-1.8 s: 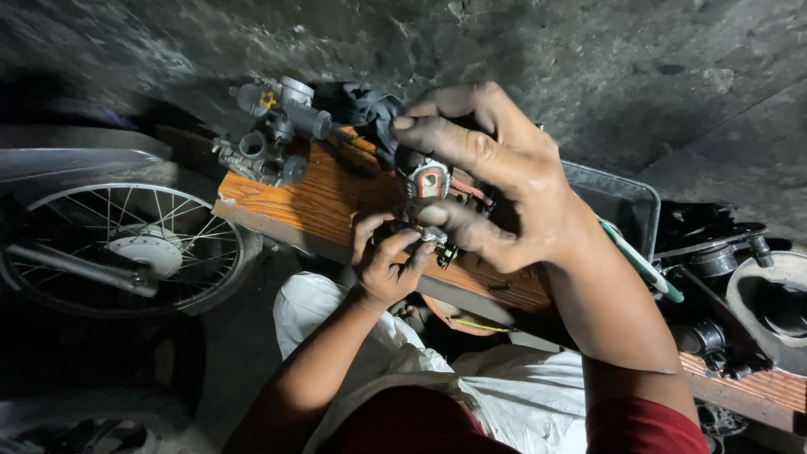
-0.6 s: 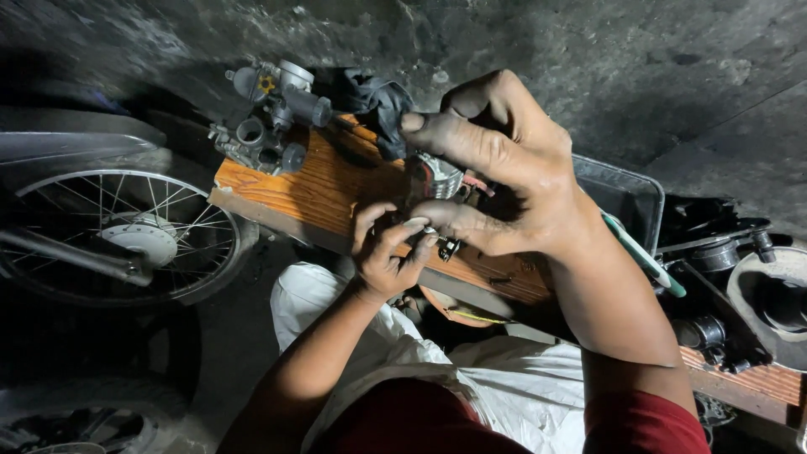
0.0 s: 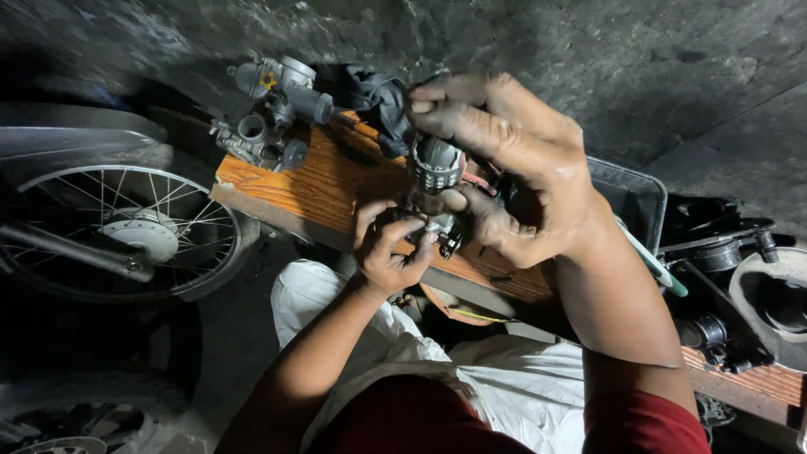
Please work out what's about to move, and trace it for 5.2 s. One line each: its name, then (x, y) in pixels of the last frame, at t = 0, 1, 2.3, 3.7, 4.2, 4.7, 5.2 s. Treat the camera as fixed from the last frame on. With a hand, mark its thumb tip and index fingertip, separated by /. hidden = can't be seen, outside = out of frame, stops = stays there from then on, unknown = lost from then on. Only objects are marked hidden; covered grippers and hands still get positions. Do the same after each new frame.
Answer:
red and black screwdriver: (432, 174) (427, 181) (439, 181) (441, 183) (439, 188) (436, 184) (446, 192)
right hand: (454, 198)/(431, 123) (432, 198)/(411, 132) (460, 191)/(428, 114) (478, 211)/(420, 129) (468, 212)/(420, 136) (431, 202)/(419, 135) (408, 223)/(423, 149)

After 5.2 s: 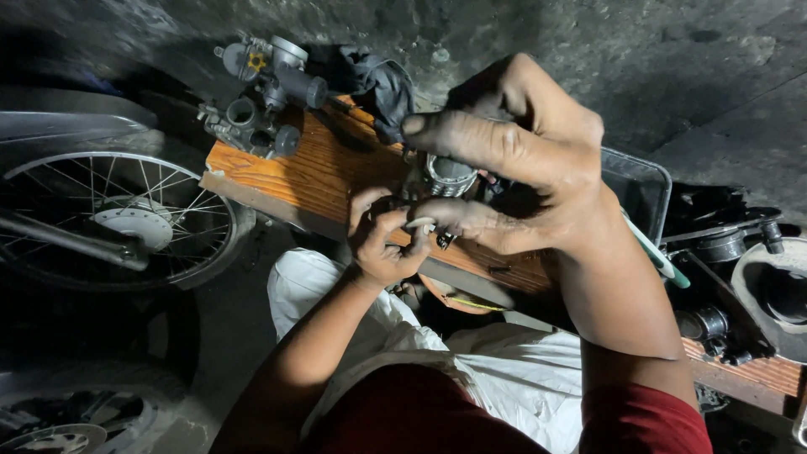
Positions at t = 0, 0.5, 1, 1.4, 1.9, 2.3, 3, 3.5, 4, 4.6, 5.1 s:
red and black screwdriver: (445, 177) (440, 181) (428, 178) (429, 172) (431, 178) (427, 174) (431, 172) (436, 177) (435, 168) (449, 172) (444, 180)
right hand: (406, 209)/(421, 129) (401, 217)/(417, 128) (405, 221)/(402, 125) (393, 200)/(399, 109) (409, 216)/(408, 128) (404, 201)/(403, 131) (427, 197)/(404, 111) (455, 191)/(406, 138) (440, 188)/(412, 110) (395, 204)/(416, 105) (419, 222)/(427, 129)

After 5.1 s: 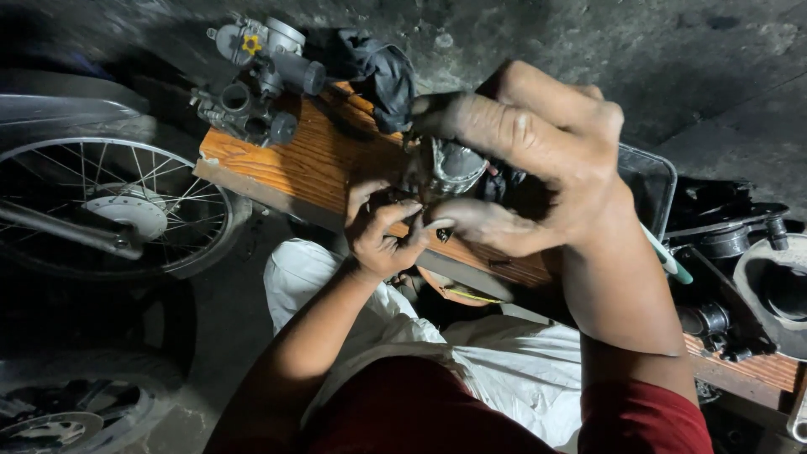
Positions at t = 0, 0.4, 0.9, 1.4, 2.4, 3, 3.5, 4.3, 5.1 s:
right hand: (423, 214)/(433, 117) (418, 185)/(425, 99) (427, 197)/(417, 133) (429, 206)/(433, 110) (409, 200)/(438, 86) (446, 194)/(430, 92) (438, 207)/(419, 97) (433, 196)/(430, 109) (439, 194)/(440, 119)

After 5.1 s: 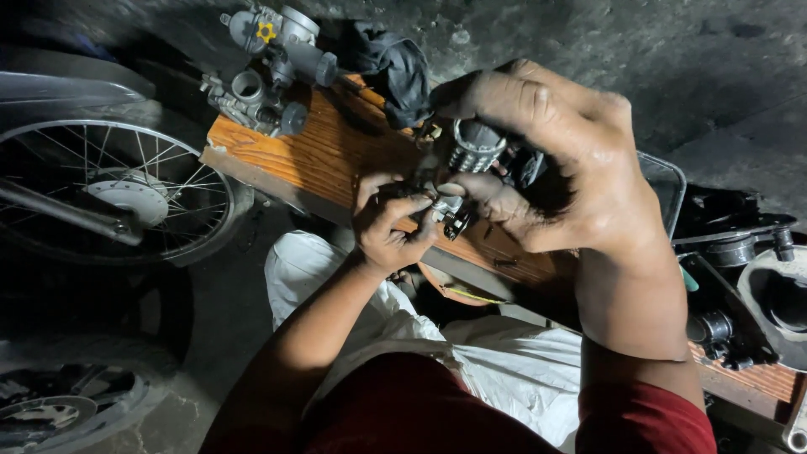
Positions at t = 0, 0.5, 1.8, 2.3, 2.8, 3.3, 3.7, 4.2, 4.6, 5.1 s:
red and black screwdriver: (469, 154) (565, 95) (550, 82) (537, 93) (543, 86) (531, 93) (523, 98) (523, 84) (534, 82) (551, 80)
silver carburetor: (438, 197) (446, 186) (448, 186) (447, 185) (447, 185) (445, 185) (445, 184) (445, 183) (442, 183) (443, 166)
left hand: (434, 217)/(423, 197) (434, 213)/(428, 192) (436, 213)/(429, 193) (435, 213)/(427, 191) (434, 212)/(427, 192) (433, 213)/(426, 193) (433, 214)/(426, 192) (432, 213)/(424, 190) (473, 216)/(419, 150) (456, 196)/(438, 122)
right hand: (456, 190)/(465, 115) (558, 110)/outside (554, 71)/outside (535, 105)/outside (498, 103)/outside (466, 122)/outside (457, 123)/(529, 13) (500, 100)/outside (562, 100)/outside (570, 82)/outside

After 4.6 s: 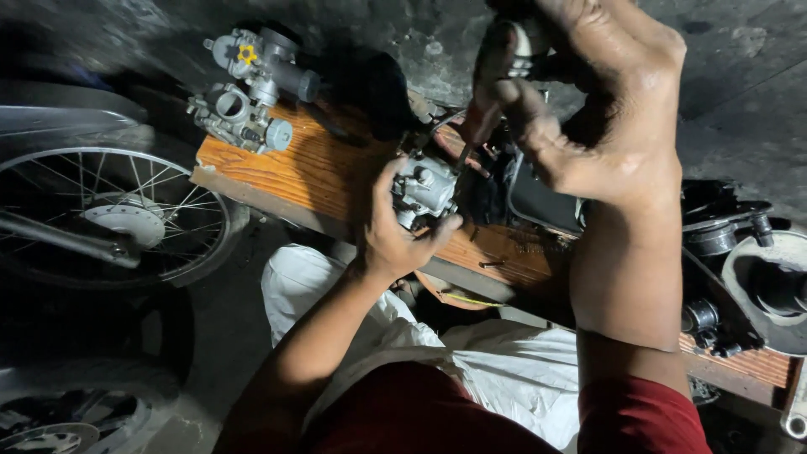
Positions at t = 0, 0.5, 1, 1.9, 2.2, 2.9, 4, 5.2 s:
red and black screwdriver: (489, 88) (506, 85) (527, 104) (530, 91) (532, 91) (532, 98) (545, 85) (541, 90)
silver carburetor: (424, 189) (422, 173) (424, 169) (418, 166) stops
left hand: (456, 220)/(399, 159) (437, 201)/(414, 131) (444, 201)/(431, 123) (431, 201)/(424, 126) (432, 199)/(423, 125) (431, 199)/(425, 126) (407, 190)/(412, 117) (407, 191)/(412, 125)
right hand: (518, 103)/outside (525, 87)/outside (505, 73)/(561, 21) (598, 89)/(587, 20) (517, 54)/(598, 0) (571, 93)/(585, 35) (559, 89)/outside (520, 74)/outside

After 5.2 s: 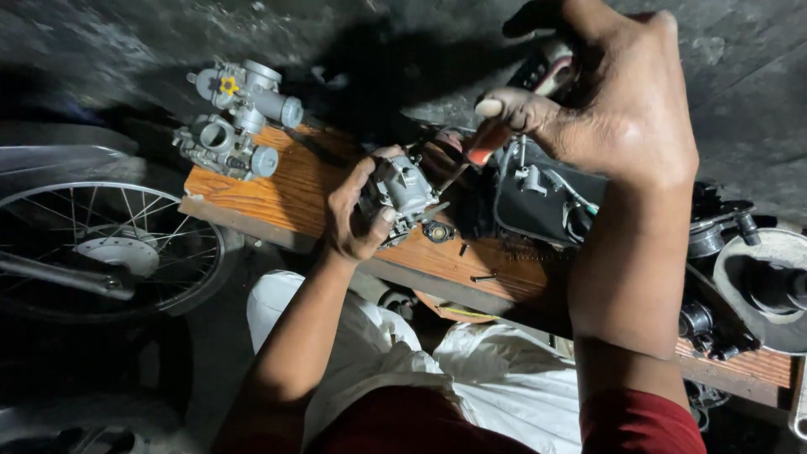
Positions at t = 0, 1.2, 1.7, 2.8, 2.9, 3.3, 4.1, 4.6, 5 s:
red and black screwdriver: (507, 116) (502, 109) (502, 113) (492, 119) (495, 115) (494, 118) (498, 120) (494, 123) (493, 125)
right hand: (485, 102)/(536, 13) (492, 91)/outside (475, 113)/(514, 41) (460, 101)/(513, 42) (494, 111)/(517, 36) (477, 97)/(523, 45) (523, 129)/outside (496, 123)/(537, 64) (493, 131)/(496, 31)

